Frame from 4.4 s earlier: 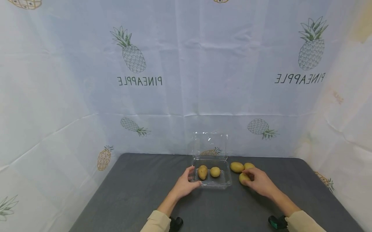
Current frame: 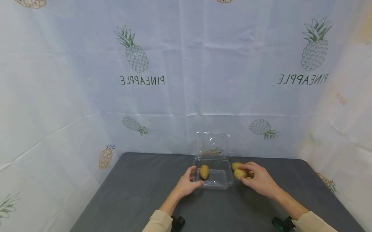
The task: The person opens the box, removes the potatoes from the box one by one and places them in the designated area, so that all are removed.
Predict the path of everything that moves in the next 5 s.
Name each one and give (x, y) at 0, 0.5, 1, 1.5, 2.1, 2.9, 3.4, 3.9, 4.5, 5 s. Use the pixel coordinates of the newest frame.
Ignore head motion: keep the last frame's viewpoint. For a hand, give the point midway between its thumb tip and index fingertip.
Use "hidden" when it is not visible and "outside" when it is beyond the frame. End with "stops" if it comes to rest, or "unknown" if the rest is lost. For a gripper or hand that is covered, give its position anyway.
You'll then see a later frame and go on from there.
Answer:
round yellow potato: (240, 174) (254, 173) (258, 177) stops
right hand: (240, 175) (253, 173) (259, 179) (258, 181) (253, 177) (228, 167) (215, 168) (206, 170) (202, 172) (200, 173)

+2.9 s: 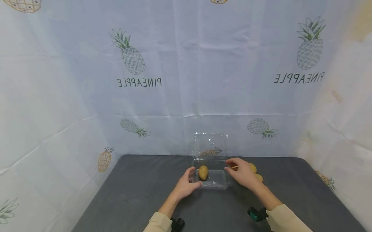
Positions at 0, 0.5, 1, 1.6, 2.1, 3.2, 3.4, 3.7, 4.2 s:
oblong brownish potato: (203, 173) (203, 173) (203, 172) (202, 173) (201, 173) (207, 173) (209, 173) (214, 173) (223, 173)
right hand: (226, 167) (214, 168) (205, 171) (201, 173) (199, 174) (206, 175) (208, 174) (211, 175) (221, 175)

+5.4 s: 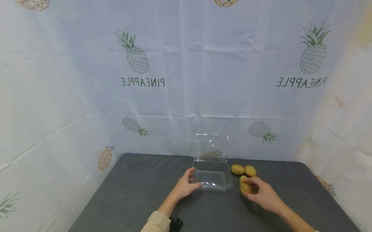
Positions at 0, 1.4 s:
oblong brownish potato: (246, 189) (257, 194)
right hand: (244, 190) (258, 194)

